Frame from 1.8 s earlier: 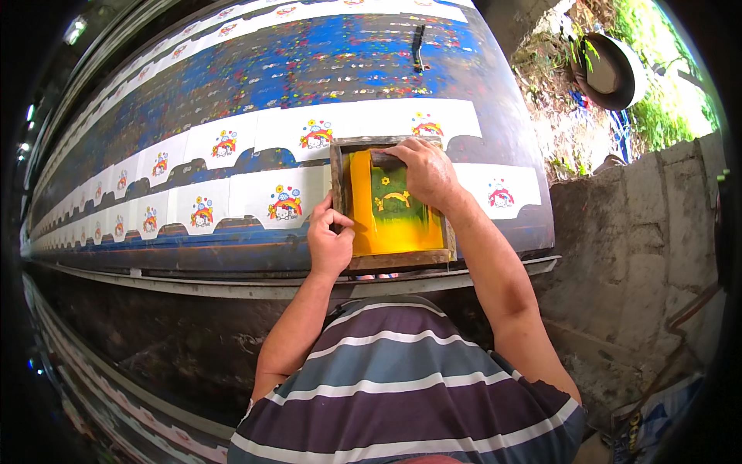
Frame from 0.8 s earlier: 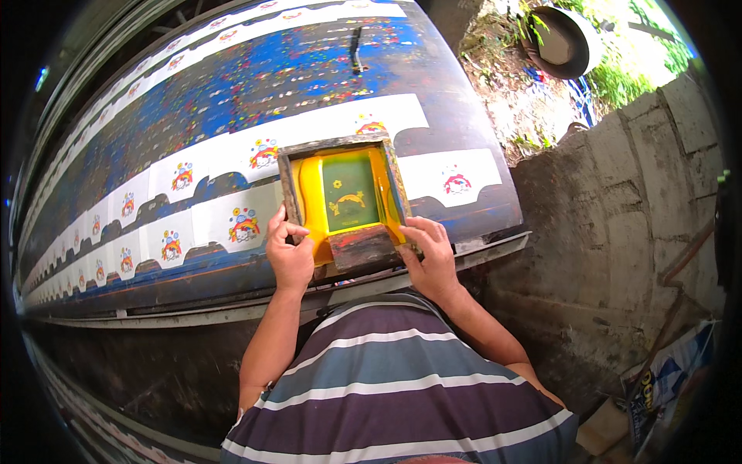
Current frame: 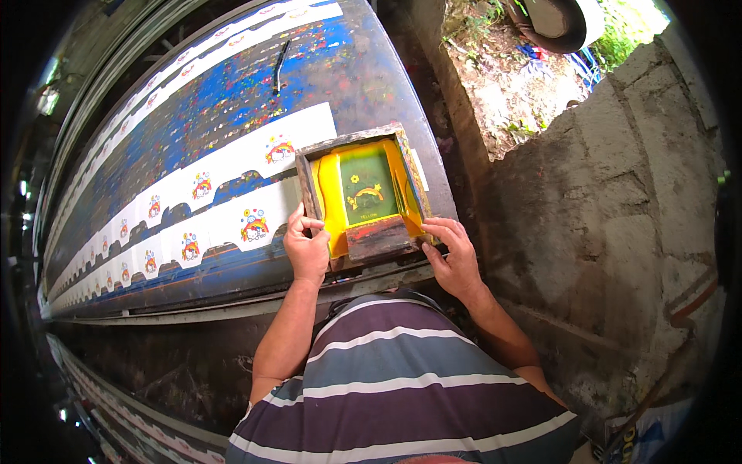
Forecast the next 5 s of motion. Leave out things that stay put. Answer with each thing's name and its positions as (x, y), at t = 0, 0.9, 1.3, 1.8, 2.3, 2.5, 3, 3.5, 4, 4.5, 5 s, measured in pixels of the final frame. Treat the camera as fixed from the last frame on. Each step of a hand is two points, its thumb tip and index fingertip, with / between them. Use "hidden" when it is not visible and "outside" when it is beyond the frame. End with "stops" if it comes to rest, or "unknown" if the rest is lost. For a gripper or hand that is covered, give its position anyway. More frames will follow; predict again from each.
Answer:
wooden screen-printing frame with yellow ink: (364, 195) (362, 195) (367, 194) (370, 194) (364, 190) (364, 187) (366, 184) (361, 184) (454, 169) (407, 197) (400, 126)
small dark wooden squeegee: (378, 239) (373, 236) (376, 227) (362, 154) (372, 221) (375, 232) (374, 239) (382, 230) (475, 221) (460, 236) (463, 150)
left hand: (323, 231)/(319, 228) (322, 235)/(316, 233) (329, 232)/(326, 232) (333, 230)/(330, 230) (331, 225)/(328, 226) (329, 222)/(326, 224) (329, 221)/(326, 220) (325, 220)/(318, 217) (413, 229)/(399, 223) (411, 279)/(398, 280) (423, 198)/(416, 200)
right hand: (426, 246)/(426, 227) (386, 245)/(368, 228) (397, 238)/(372, 224) (375, 167)/(351, 150) (391, 230)/(367, 216) (393, 241)/(369, 226) (388, 256)/(364, 230) (424, 226)/(428, 203) (519, 163)/(495, 154) (463, 161)/(436, 159) (447, 86)/(423, 92)

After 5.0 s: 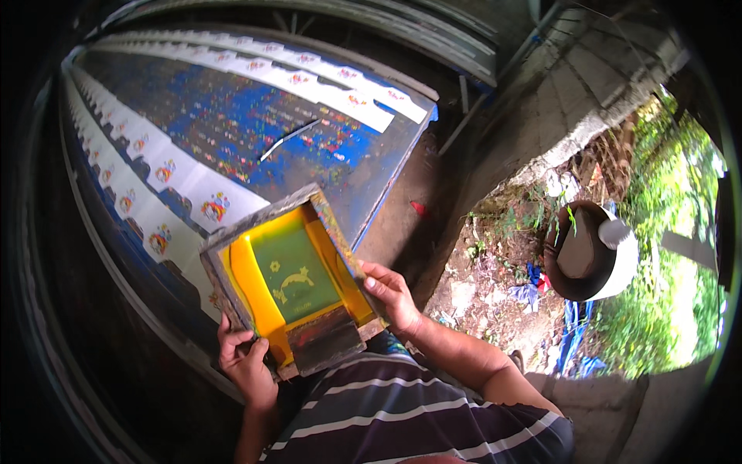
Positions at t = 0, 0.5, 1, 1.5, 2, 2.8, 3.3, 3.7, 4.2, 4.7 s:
wooden screen-printing frame with yellow ink: (292, 281) (385, 192) (459, 129) (470, 87) (448, 70) (388, 62) (372, 71) (399, 78) (388, 112) (390, 111)
small dark wooden squeegee: (325, 342) (412, 231) (472, 155) (483, 105) (467, 83) (409, 63) (383, 66) (401, 74) (394, 100) (404, 89)
left hand: (262, 344)/(248, 342) (352, 224)/(355, 220) (433, 134)/(434, 138) (457, 89)/(456, 92) (449, 77)/(449, 78) (406, 74)/(406, 72) (405, 88)/(402, 84) (429, 92)/(432, 85) (417, 120)/(415, 117) (416, 121)/(417, 119)
right hand: (365, 281)/(350, 267) (440, 195)/(424, 190) (496, 142)/(484, 142) (497, 96)/(488, 97) (465, 70)/(455, 72) (391, 45)/(381, 52) (350, 51)/(342, 59) (370, 63)/(357, 69) (367, 93)/(358, 98) (399, 83)/(401, 83)

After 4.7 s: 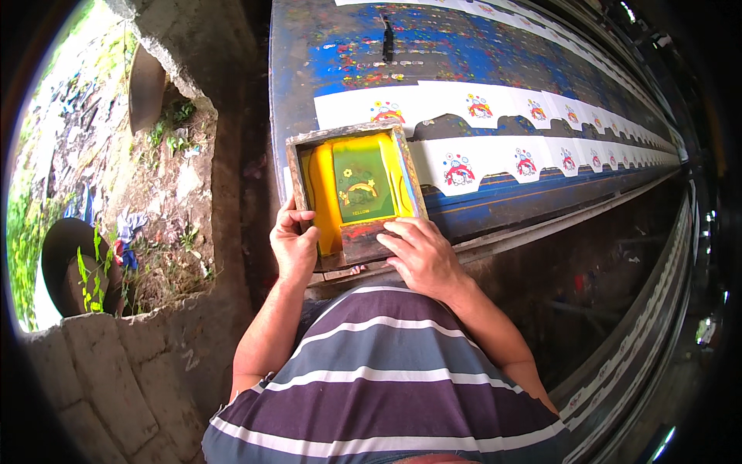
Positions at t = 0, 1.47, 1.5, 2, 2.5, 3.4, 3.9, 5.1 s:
wooden screen-printing frame with yellow ink: (357, 197) (360, 200) (359, 199) (361, 193) (359, 197) (438, 176) (454, 179) (437, 179)
small dark wooden squeegee: (370, 241) (369, 221) (369, 217) (356, 152) (369, 233) (453, 224) (468, 219) (458, 177)
left hand: (313, 227)/(311, 218) (316, 229)/(315, 220) (316, 229)/(315, 220) (317, 223)/(317, 216) (312, 225)/(310, 207) (388, 213)/(396, 201) (407, 212)/(408, 197) (394, 204)/(399, 196)
right hand: (393, 260)/(382, 238) (390, 234)/(367, 217) (388, 228)/(366, 212) (378, 153)/(353, 144) (381, 246)/(363, 228) (490, 223)/(492, 204) (504, 219)/(506, 203) (469, 183)/(457, 172)

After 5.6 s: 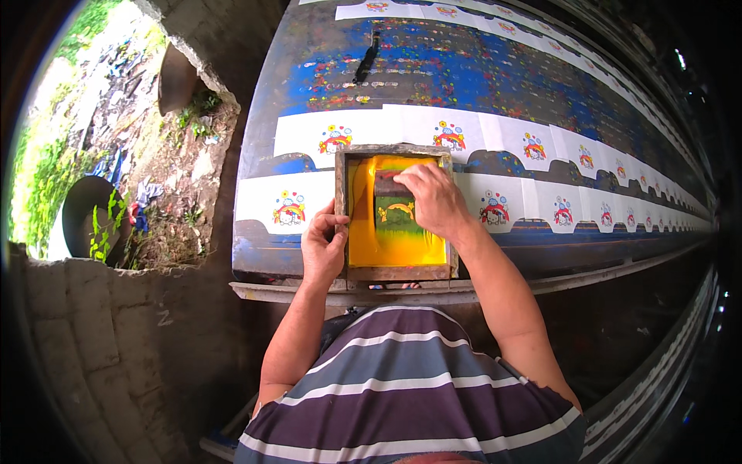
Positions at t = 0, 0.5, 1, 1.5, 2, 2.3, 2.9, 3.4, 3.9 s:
wooden screen-printing frame with yellow ink: (395, 213) (397, 216) (399, 213) (481, 212) (475, 213) (481, 212) (483, 213) (489, 213) (491, 211)
small dark wooden squeegee: (399, 182) (395, 262) (402, 262) (483, 259) (496, 259) (495, 253) (495, 249) (494, 173) (500, 203)
left hand: (343, 227)/(346, 221) (349, 231)/(347, 215) (349, 241)/(353, 225) (429, 239)/(437, 225) (429, 242)/(435, 228) (437, 240)/(442, 230) (443, 242)/(447, 236) (445, 232)/(449, 222) (451, 237)/(455, 219)
right hand: (419, 189)/(401, 179) (410, 277)/(397, 257) (450, 273)/(456, 254) (521, 270)/(527, 254) (505, 281)/(504, 265) (505, 260)/(495, 243) (508, 264)/(501, 246) (511, 182)/(498, 165) (518, 197)/(501, 196)

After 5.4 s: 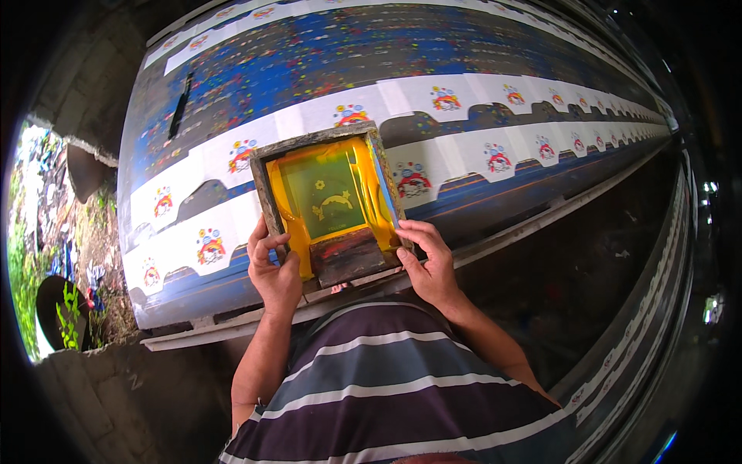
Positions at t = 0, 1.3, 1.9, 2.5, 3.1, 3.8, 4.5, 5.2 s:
wooden screen-printing frame with yellow ink: (329, 208) (398, 188) (404, 190) (405, 189) (414, 184) (491, 164) (483, 166) (485, 168)
small dark wooden squeegee: (347, 258) (427, 224) (402, 155) (421, 215) (432, 234) (507, 206) (508, 187) (498, 164)
left hand: (290, 253)/(287, 239) (354, 221)/(353, 212) (358, 221)/(355, 206) (365, 226)/(362, 209) (367, 228)/(367, 212) (456, 200)/(457, 185) (452, 194)/(449, 175) (453, 192)/(455, 181)
right hand: (399, 251)/(400, 231) (449, 226)/(431, 214) (423, 158)/(404, 147) (438, 222)/(420, 210) (476, 220)/(477, 201) (537, 203)/(537, 187) (521, 193)/(510, 182) (510, 173)/(498, 160)

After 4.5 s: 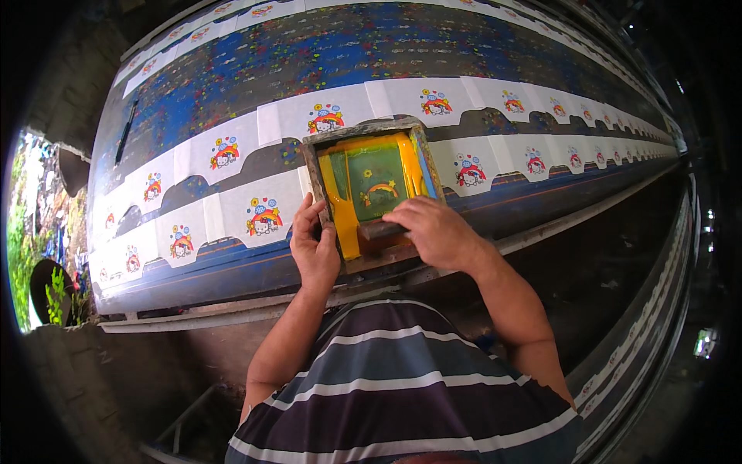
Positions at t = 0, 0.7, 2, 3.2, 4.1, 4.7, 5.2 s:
wooden screen-printing frame with yellow ink: (373, 195) (374, 197) (376, 196) (463, 176) (460, 178) (454, 179) (453, 181)
small dark wooden squeegee: (386, 226) (379, 196) (390, 245) (476, 222) (486, 215) (461, 150) (462, 163)
left hand: (330, 228)/(323, 207) (327, 225)/(329, 214) (334, 230)/(329, 208) (418, 215)/(418, 198) (422, 201)/(422, 187) (414, 206)/(416, 196) (412, 209)/(417, 199)
right hand: (408, 234)/(390, 219) (398, 206)/(378, 191) (406, 258)/(390, 245) (519, 222)/(520, 206) (509, 215)/(494, 202) (480, 159)/(466, 142) (478, 169)/(466, 159)

